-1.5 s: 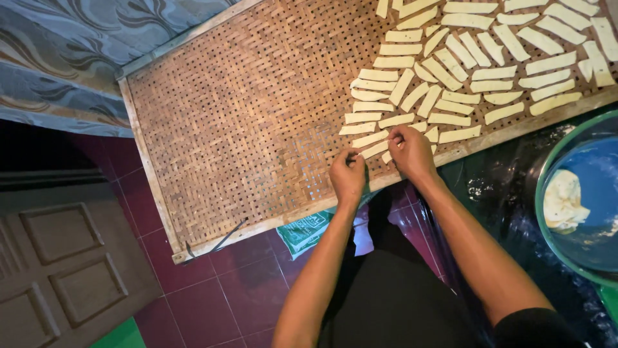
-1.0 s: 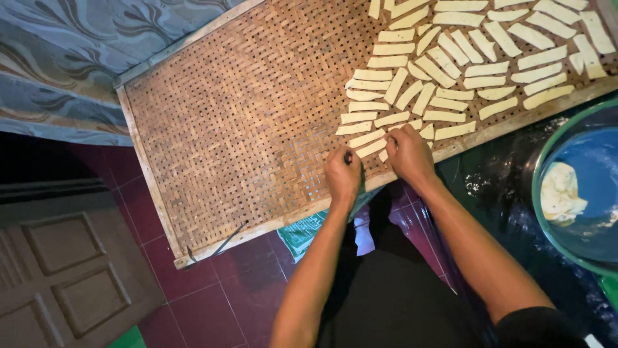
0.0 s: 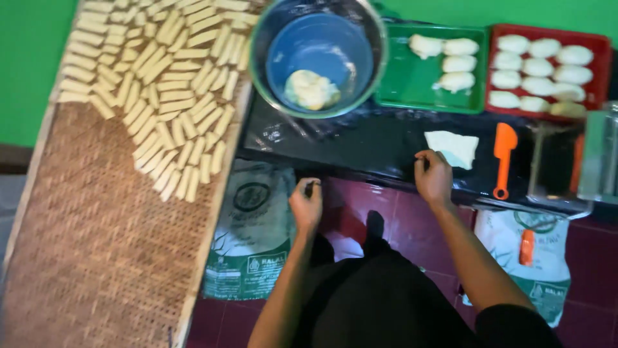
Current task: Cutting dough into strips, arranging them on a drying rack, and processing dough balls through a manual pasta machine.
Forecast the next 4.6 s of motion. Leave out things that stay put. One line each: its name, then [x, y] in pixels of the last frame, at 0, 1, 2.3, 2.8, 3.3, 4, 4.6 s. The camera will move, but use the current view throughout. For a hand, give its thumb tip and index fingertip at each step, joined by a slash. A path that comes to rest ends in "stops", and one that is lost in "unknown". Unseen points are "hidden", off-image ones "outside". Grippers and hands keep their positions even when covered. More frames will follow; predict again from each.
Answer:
pale dough strip: hidden hidden hidden [368, 165] [279, 180] [212, 188] [199, 195]
pale dough strip: hidden hidden [390, 177] [361, 186] [294, 211] hidden hidden
left hand: [316, 186]/[318, 183] [385, 182]/[386, 175] [389, 162]/[389, 167] [355, 167]/[350, 165] [279, 187]/[281, 186] [209, 204]/[207, 202] [197, 209]/[194, 206]
right hand: [421, 161]/[416, 159] [425, 141]/[432, 138] [432, 141]/[436, 138] [377, 166]/[374, 159] [279, 169]/[274, 164] [220, 174]/[220, 172] [207, 181]/[207, 179]

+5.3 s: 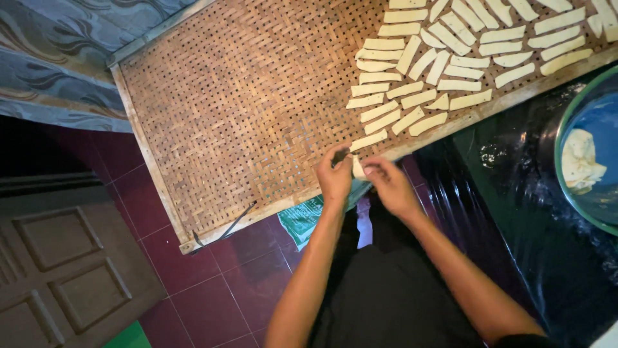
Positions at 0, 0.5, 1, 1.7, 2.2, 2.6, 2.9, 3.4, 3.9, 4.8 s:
pale dough strip: [358, 168] [380, 162] [386, 149] [382, 149] [387, 148] [385, 153] stops
left hand: [350, 157]/[349, 144] [373, 155]/[377, 140] [373, 162]/[374, 155] [365, 154]/[366, 152] [365, 158]/[370, 158] [398, 183]/[399, 179] [439, 223]/[443, 221] [501, 283]/[504, 280] [524, 303]/[523, 298] [586, 321]/[585, 314]
right hand: [365, 174]/[361, 163] [381, 170]/[383, 163] [402, 149]/[403, 148] [398, 150]/[399, 145] [405, 149]/[407, 146] [468, 193]/[466, 183] [515, 246]/[514, 239] [615, 332]/outside [613, 310]/outside [609, 323]/[617, 319]

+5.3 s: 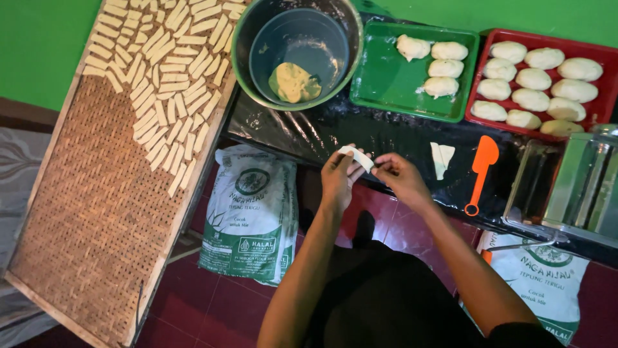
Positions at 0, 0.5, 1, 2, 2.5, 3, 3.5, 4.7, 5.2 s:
pale dough strip: [357, 158] [338, 169] [329, 181] hidden hidden hidden hidden [158, 190] [171, 174]
pale dough strip: [437, 160] [404, 161] [369, 163] [189, 166] [174, 174] [168, 180] [170, 182] hidden [174, 182]
left hand: [351, 151]/[353, 145] [328, 159]/[332, 154] [326, 158]/[328, 157] [195, 180]/[196, 179] [179, 188]/[178, 187] [174, 195]/[175, 196] [168, 195]/[170, 193] [152, 191]/[144, 187] [166, 186]/[157, 181]
right hand: [375, 175]/[376, 164] [433, 152]/[436, 146] [381, 159]/[379, 156] [203, 149]/[203, 148] [187, 162]/[187, 161] [178, 166]/[178, 165] [182, 170]/[184, 169] [163, 187]/[164, 186] [176, 171]/[174, 167]

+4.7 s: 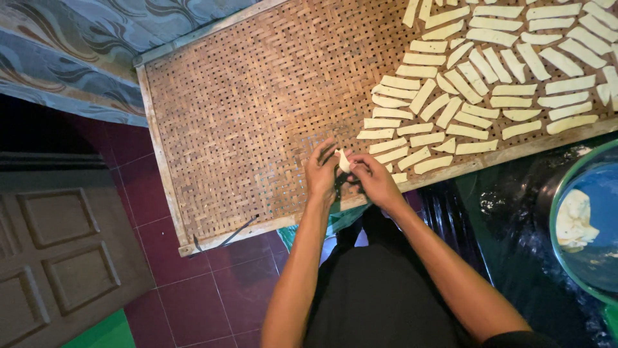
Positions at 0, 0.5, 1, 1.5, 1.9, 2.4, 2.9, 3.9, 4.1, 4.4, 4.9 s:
pale dough strip: [343, 161] [363, 154] [350, 150] [348, 150] [349, 151] [352, 149] [352, 150] [353, 151] [360, 151] [365, 153] [365, 153]
left hand: [336, 156]/[329, 139] [347, 158]/[341, 141] [329, 149]/[332, 141] [329, 149]/[332, 142] [330, 150]/[333, 145] [333, 153]/[337, 144] [333, 151]/[336, 144] [333, 154]/[337, 145] [337, 152]/[338, 145] [344, 151]/[342, 150] [449, 223]/[446, 222]
right hand: [353, 168]/[348, 162] [373, 160]/[373, 152] [363, 157]/[368, 150] [364, 155]/[365, 150] [368, 155]/[367, 151] [373, 157]/[372, 149] [371, 155]/[372, 152] [372, 159]/[371, 155] [385, 164]/[381, 153] [420, 193]/[416, 182] [509, 275]/[508, 266]

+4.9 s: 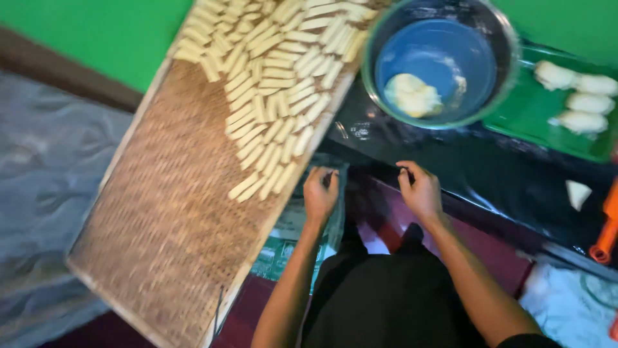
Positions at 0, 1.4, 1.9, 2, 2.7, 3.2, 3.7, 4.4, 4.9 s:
small triangular dough piece: [577, 193] [477, 183] [329, 177] [299, 182] [237, 157] [239, 155] [245, 156] [250, 160] [250, 160]
left hand: [338, 175]/[335, 175] [458, 187]/[458, 184] [335, 182]/[330, 175] [303, 188]/[302, 178] [245, 162]/[246, 159] [243, 162]/[242, 163] [248, 165]/[247, 168] [252, 168]/[250, 169] [242, 170]/[236, 165]
right hand: [403, 174]/[396, 169] [469, 183]/[469, 175] [440, 167]/[440, 161] [453, 162]/[452, 157] [471, 159]/[473, 158] [467, 155]/[471, 156] [341, 146]/[340, 139] [267, 163]/[261, 156] [267, 165]/[259, 158]

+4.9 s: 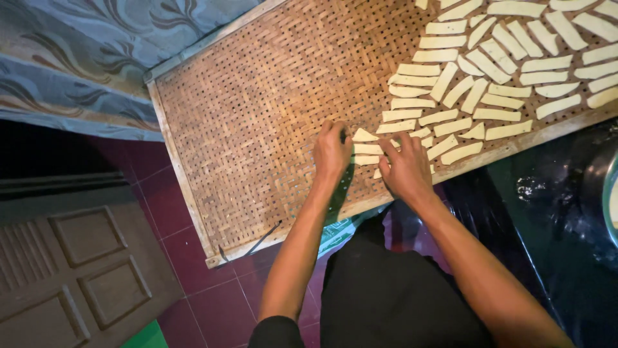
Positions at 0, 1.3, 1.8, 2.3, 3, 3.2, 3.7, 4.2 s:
left hand: [349, 141]/[345, 131] [508, 278]/[510, 275] [552, 313]/[546, 300] [557, 312]/[551, 296] [549, 305]/[551, 294] [613, 335]/[607, 326] outside outside
right hand: [383, 158]/[380, 144] outside outside outside outside outside outside outside

